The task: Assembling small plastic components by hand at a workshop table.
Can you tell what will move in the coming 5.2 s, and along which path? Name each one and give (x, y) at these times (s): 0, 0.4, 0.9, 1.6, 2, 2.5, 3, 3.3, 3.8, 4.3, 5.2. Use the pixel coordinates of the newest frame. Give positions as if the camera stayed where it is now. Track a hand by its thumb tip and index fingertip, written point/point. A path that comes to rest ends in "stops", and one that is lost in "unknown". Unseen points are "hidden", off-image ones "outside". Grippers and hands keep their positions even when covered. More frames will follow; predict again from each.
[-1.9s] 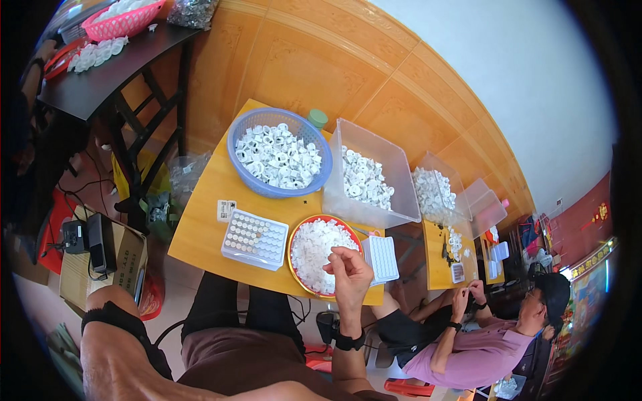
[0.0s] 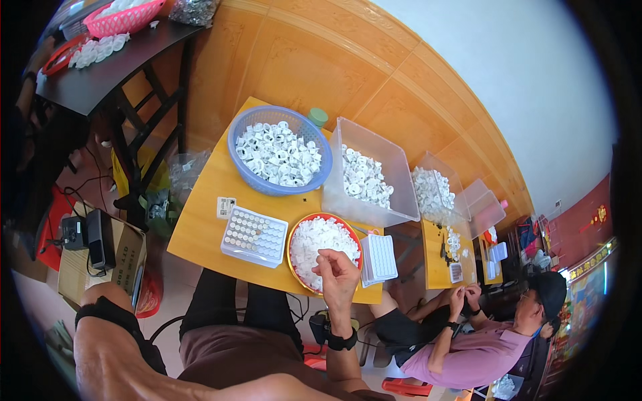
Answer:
round white plastic housing: hidden hidden hidden hidden hidden hidden hidden hidden (279, 197) (272, 223) (243, 265)
right hand: (320, 258)/(320, 252) (319, 258)/(319, 252) (315, 260)/(314, 255) (310, 260)/(310, 256) (296, 254)/(296, 249) (296, 220)/(297, 210) (269, 181)/(273, 176) (271, 183)/(276, 177) (289, 195)/(280, 184) (283, 221)/(273, 213) (254, 259)/(252, 257)

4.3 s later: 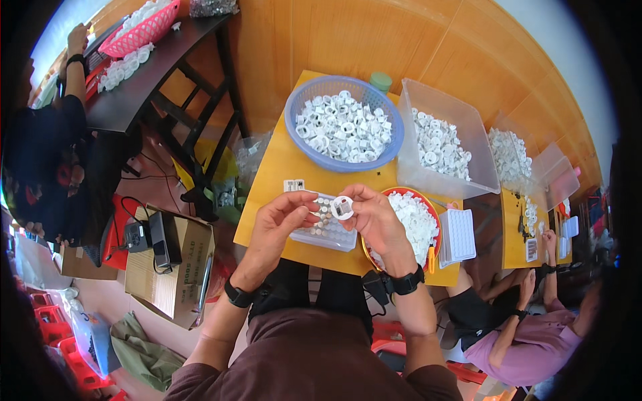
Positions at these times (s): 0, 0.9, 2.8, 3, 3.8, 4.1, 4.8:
round white plastic housing: (342, 208) (312, 253) (314, 249) (317, 250) (298, 245) (296, 246) (310, 247)
left hand: (304, 209)/(312, 199) (303, 250)/(313, 241) (308, 244)/(316, 237) (310, 245)/(319, 238) (285, 238)/(299, 233) (284, 240)/(297, 234) (300, 243)/(310, 235)
right hand: (354, 204)/(343, 196) (325, 245)/(323, 243) (323, 252)/(319, 249) (328, 251)/(326, 247) (341, 229)/(340, 224) (332, 225)/(334, 220) (321, 247)/(320, 243)

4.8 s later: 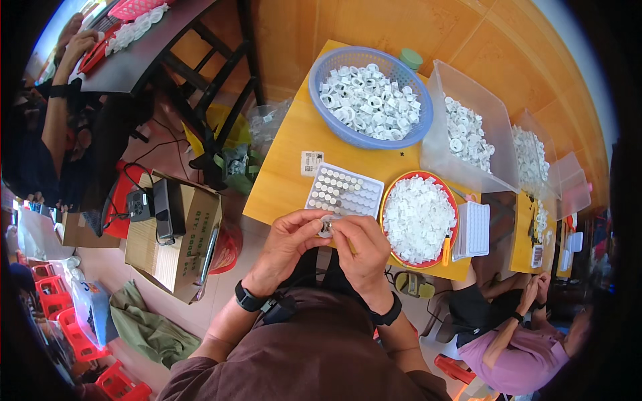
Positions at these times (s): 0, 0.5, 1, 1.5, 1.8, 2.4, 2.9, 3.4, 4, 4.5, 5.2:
round white plastic housing: (326, 227) (325, 229) (343, 235) (345, 239) (339, 234) (332, 234) (327, 228) (329, 232) (332, 235) (338, 239) (343, 242)
small white plastic cover: hidden hidden hidden hidden hidden hidden hidden hidden hidden (410, 224) (341, 246)
left hand: (316, 221)/(327, 213) (318, 225)/(326, 215) (337, 230)/(343, 223) (342, 237)/(347, 229) (333, 229)/(342, 224) (325, 227)/(334, 224) (317, 220)/(327, 216) (319, 222)/(330, 219) (319, 226)/(329, 224) (326, 227)/(336, 225) (336, 235)/(345, 229)
right hand: (339, 228)/(339, 223) (337, 236)/(336, 228) (350, 238)/(350, 233) (349, 240)/(353, 236) (346, 232)/(352, 226) (337, 230)/(342, 221) (422, 232)/(426, 226) (408, 227)/(416, 218) (410, 230)/(415, 221) (412, 227)/(410, 220) (351, 245)/(351, 240)

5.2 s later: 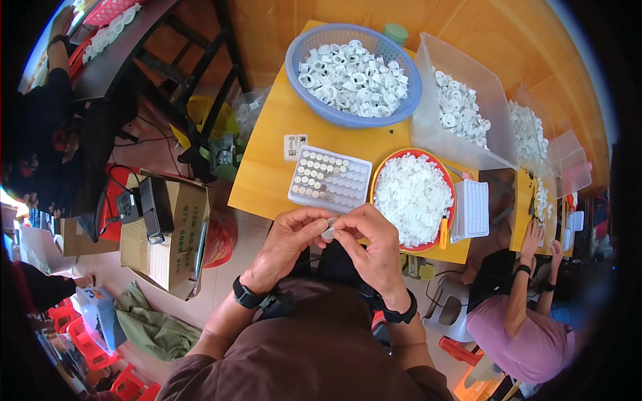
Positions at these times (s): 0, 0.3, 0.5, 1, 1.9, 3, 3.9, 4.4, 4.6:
round white plastic housing: (330, 230) (329, 227) (333, 226) (333, 221) (334, 221) (341, 217) (321, 222) hidden hidden
left hand: (322, 222)/(332, 216) (321, 221)/(331, 214) (326, 220)/(335, 214) (329, 219)/(335, 211) (327, 219)/(330, 208) (332, 228)/(339, 203) (315, 223)/(319, 212) (291, 211)/(299, 197) (285, 214)/(293, 204)
right hand: (338, 232)/(338, 227) (337, 230)/(338, 223) (337, 228)/(338, 222) (338, 223)/(341, 216) (336, 227)/(340, 214) (343, 223)/(347, 211) (324, 227)/(328, 218) (480, 142)/(481, 128) (385, 115)/(386, 105)

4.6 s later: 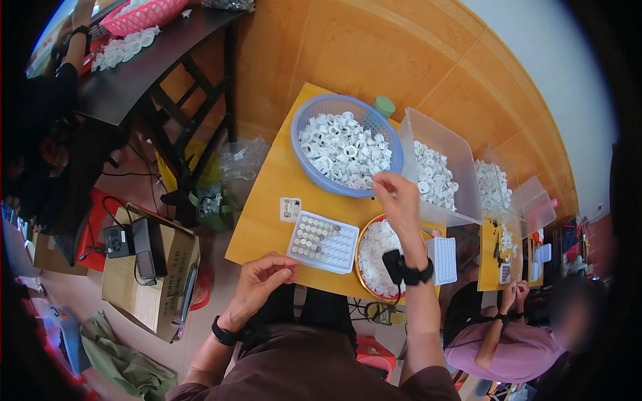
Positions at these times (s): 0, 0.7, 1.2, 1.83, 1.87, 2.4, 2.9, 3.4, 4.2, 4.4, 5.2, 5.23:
round white plastic housing: hidden (364, 158) (324, 254) (326, 266) (326, 267) (297, 273) (293, 271) (293, 270) (296, 272) stops
left hand: (288, 271)/(295, 263) (293, 280)/(301, 274) (314, 257)/(319, 243) (316, 262)/(320, 251) (316, 266)/(321, 254) (286, 270)/(299, 262) (280, 266)/(293, 258) (281, 266)/(294, 258) (287, 268)/(298, 260) (290, 269)/(300, 262) stops
right hand: (374, 187)/(375, 179) (363, 164)/(363, 157) (331, 257)/(329, 241) (331, 267)/(333, 259) (331, 269)/(332, 261) (341, 250)/(342, 247) (331, 243)/(329, 239) (330, 240)/(329, 236) (310, 274)/(310, 269) (308, 277)/(306, 273) (342, 265)/(342, 259) (342, 262)/(343, 256)

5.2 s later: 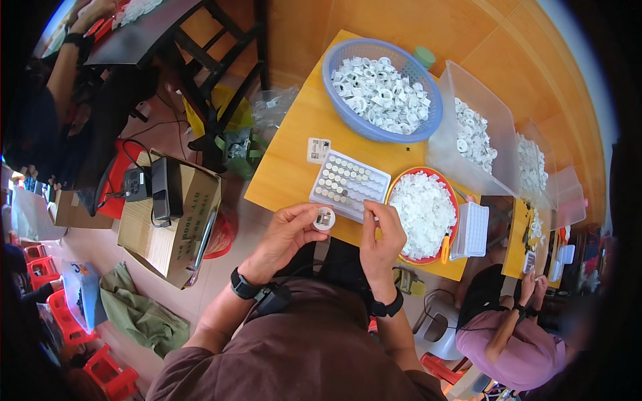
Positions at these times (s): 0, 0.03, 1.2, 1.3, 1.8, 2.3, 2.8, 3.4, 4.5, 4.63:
round white plastic housing: (323, 219) (322, 218) (324, 219) (328, 220) (331, 221) (335, 223) (344, 224) (348, 231) (326, 217) (330, 220)
left hand: (312, 209)/(327, 208) (310, 208)/(325, 207) (313, 211)/(327, 208) (316, 211)/(331, 208) (324, 214)/(336, 210) (330, 216)/(339, 213) (340, 216)/(350, 212) (342, 223)/(352, 220) (314, 203)/(327, 202) (318, 210)/(332, 206)
right hand: (368, 213)/(369, 206) (369, 211)/(370, 204) (341, 217)/(341, 210) (340, 221)/(339, 216) (342, 227)/(339, 222) (344, 227)/(346, 222) (348, 226)/(351, 220) (349, 230)/(360, 222) (413, 230)/(418, 230) (412, 233)/(417, 224)

